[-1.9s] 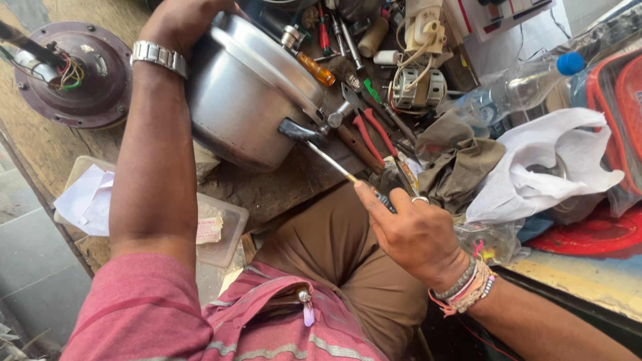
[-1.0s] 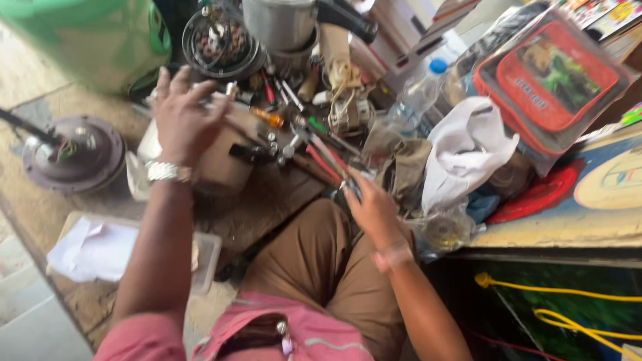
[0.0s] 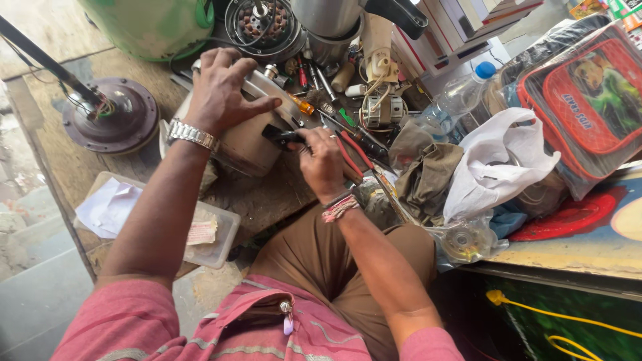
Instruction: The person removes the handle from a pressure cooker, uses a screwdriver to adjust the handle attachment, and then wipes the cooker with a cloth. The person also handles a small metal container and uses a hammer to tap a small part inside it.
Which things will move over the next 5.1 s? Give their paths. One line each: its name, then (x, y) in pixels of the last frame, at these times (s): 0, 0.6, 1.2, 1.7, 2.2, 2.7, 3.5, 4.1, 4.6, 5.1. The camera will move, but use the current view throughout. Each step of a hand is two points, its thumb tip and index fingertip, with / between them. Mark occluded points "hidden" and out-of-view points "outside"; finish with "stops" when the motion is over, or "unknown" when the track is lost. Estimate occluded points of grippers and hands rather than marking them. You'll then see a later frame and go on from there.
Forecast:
aluminium pressure cooker with domed lid: (241, 122) (238, 119) (242, 123) (261, 134) (250, 136) (257, 96) stops
clear plastic box with papers on its lid: (150, 220) (150, 220) (150, 220) (150, 220) (150, 220) (150, 220) (229, 212) (284, 193) (281, 185) (280, 186)
small plastic bag of parts: (166, 142) (166, 142) (166, 142) (166, 142) (166, 142) (166, 142) (166, 142) (166, 142) (191, 148) (169, 190)
left hand: (275, 105)/(252, 65) (277, 103)/(254, 62) (283, 113)/(260, 73) (262, 196)/(248, 176) (274, 235)/(275, 214) (144, 179)/(128, 168) (175, 206)/(158, 226) (206, 179)/(161, 163) (172, 126)/(166, 120) (289, 221)/(280, 171)
right hand: (291, 143)/(296, 132) (282, 134)/(288, 122) (277, 147)/(291, 140) (270, 183)/(285, 168) (291, 191)/(299, 186) (320, 154)/(317, 140) (292, 201)/(294, 186) (359, 187)/(363, 171) (340, 184)/(347, 167) (315, 180)/(325, 158)

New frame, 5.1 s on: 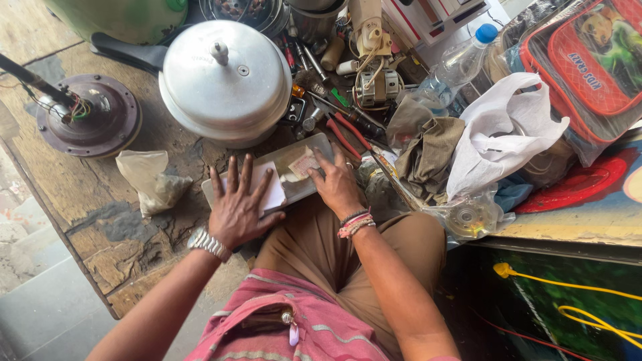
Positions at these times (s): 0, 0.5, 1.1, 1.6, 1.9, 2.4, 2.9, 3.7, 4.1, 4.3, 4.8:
aluminium pressure cooker with domed lid: (226, 84) (226, 84) (226, 84) (226, 84) (226, 84) (226, 84) (226, 84) (226, 84) (206, 73) (201, 70) (181, 98)
clear plastic box with papers on its lid: (273, 179) (277, 187) (276, 195) (282, 237) (284, 224) (286, 195) (180, 257) (126, 248) stops
left hand: (286, 215)/(270, 165) (294, 218)/(293, 165) (307, 248)/(310, 190) (319, 332)/(315, 313) (325, 252)/(323, 199) (303, 225)/(317, 173) (188, 294)/(239, 252) (224, 209)/(218, 170) (251, 132)/(265, 101) (237, 127)/(257, 99) (298, 232)/(292, 205)
right hand: (308, 170)/(316, 147) (420, 156)/(420, 121) (434, 126)/(452, 85) (473, 112)/(504, 59) (481, 101)/(519, 41) (450, 162)/(489, 106) (390, 200)/(407, 172) (298, 112)/(300, 95) (352, 161)/(360, 138) (549, 144)/(546, 123) (470, 163)/(482, 149)

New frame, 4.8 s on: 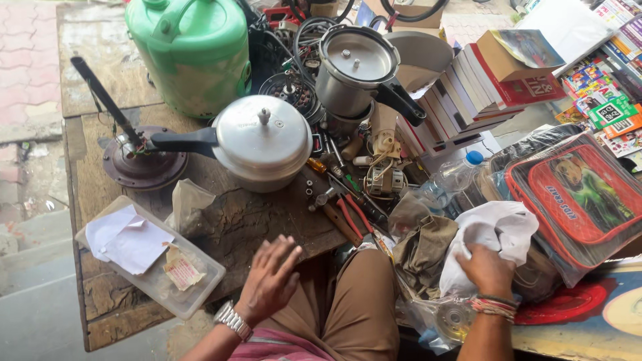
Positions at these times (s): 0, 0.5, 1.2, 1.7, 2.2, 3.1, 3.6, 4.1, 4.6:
white cloth bag: (492, 241) (413, 218) (266, 233) (271, 227) (273, 237) (291, 223) (298, 228) (275, 220) (285, 214)
steel mixer jar with black base and handle: hidden hidden (263, 228) (272, 222) (275, 239) hidden hidden hidden hidden
left hand: (296, 275)/(299, 247) (298, 255)/(294, 233) (231, 234)/(233, 233) (251, 245)/(238, 229) (250, 262)/(244, 258) (236, 232)/(262, 230) (270, 219)/(279, 212) (210, 211)/(215, 202) (297, 269)/(295, 249)
right hand: (458, 257)/(470, 248) (399, 246)/(407, 237) (282, 273)/(290, 259) (291, 258)/(299, 217) (293, 282)/(288, 271) (308, 235)/(301, 230) (319, 238)/(312, 232) (340, 226)/(331, 212) (310, 211)/(309, 199)

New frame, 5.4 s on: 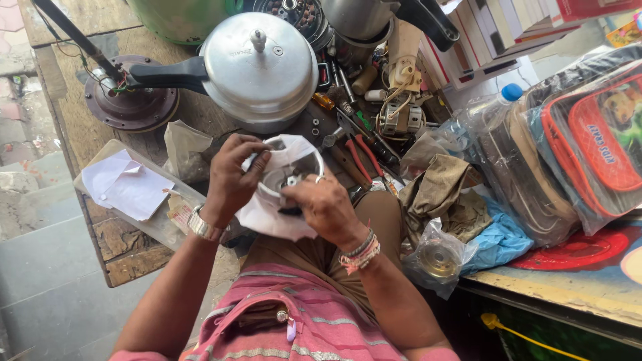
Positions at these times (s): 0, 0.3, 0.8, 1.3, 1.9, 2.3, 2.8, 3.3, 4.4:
white cloth bag: (276, 196) (273, 213) (280, 230) (304, 182) (97, 87) (251, 126) (510, 185) (504, 193) (504, 193)
steel mixer jar with black base and handle: (291, 175) (292, 182) (304, 179) (345, 147) (303, 160) (289, 158) (272, 156) (275, 151) (271, 166)
left hand: (269, 155)/(264, 142) (252, 149)/(253, 149) (259, 161)/(259, 168) (309, 209)/(284, 171) (73, 144)/(70, 139) (242, 185)/(229, 167) (320, 230)/(341, 215) (275, 190)/(256, 148) (227, 163)/(220, 154)
right hand: (301, 198)/(283, 191) (315, 215)/(295, 211) (326, 216)/(310, 214) (366, 176)/(373, 165) (309, 185)/(301, 181) (302, 199)/(329, 160) (481, 208)/(512, 195) (302, 196)/(319, 156) (302, 183)/(294, 184)

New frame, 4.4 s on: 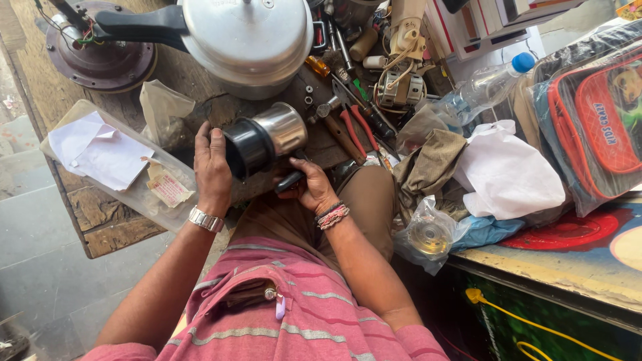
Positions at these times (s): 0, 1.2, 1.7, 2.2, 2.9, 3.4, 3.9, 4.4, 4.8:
steel mixer jar with black base and handle: (263, 139) (276, 132) (265, 137) (266, 135) (260, 127) (270, 131) (266, 133) (251, 137) (248, 136)
left hand: (215, 134)/(207, 124) (238, 147)/(230, 104) (233, 149)/(224, 116) (211, 138)/(217, 127) (213, 131)/(236, 122) (210, 125)/(222, 108) (207, 124)/(222, 105) (207, 129)/(233, 122) (220, 132)/(235, 125)
right hand: (294, 159)/(286, 159) (303, 156)/(285, 165) (299, 159)/(284, 171) (305, 155)/(298, 151) (290, 183)/(309, 154) (300, 175)/(311, 150) (298, 187)/(306, 153) (281, 197)/(295, 162) (276, 200)/(293, 162)

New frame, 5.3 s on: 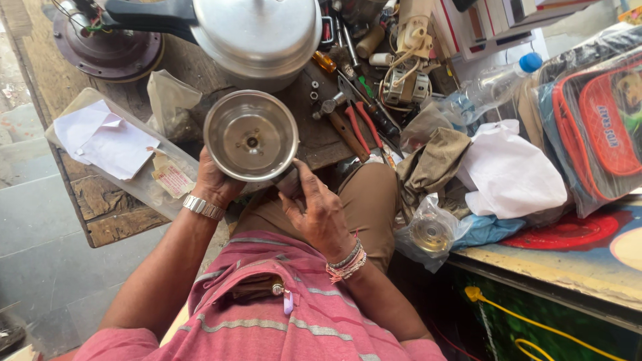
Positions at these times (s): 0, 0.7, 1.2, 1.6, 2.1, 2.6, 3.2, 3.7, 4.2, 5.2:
steel mixer jar with black base and handle: (251, 136) (255, 121) (257, 134) (255, 136) (254, 135) (253, 137) (253, 136) (254, 137) (255, 137) (283, 124)
small metal mixer blade: hidden (298, 121) (298, 121) (298, 121) (306, 110) (300, 106) (300, 106) (300, 106) (300, 106) hidden
left hand: (224, 129)/(242, 126) (205, 110)/(233, 106) (228, 118)/(237, 111) (227, 119)/(236, 110) (226, 120)/(234, 110) (226, 121)/(234, 111) (227, 120)/(234, 111) (227, 120)/(234, 111) (227, 121)/(235, 112) (261, 102)/(265, 98)
right hand: (281, 196)/(296, 156) (282, 177)/(297, 145) (297, 183)/(303, 154) (301, 135)/(310, 125) (318, 116)/(321, 113) (296, 126)/(301, 120) (287, 126)/(282, 122) (290, 128)/(286, 119) (296, 135)/(292, 131) (362, 81)/(361, 69)

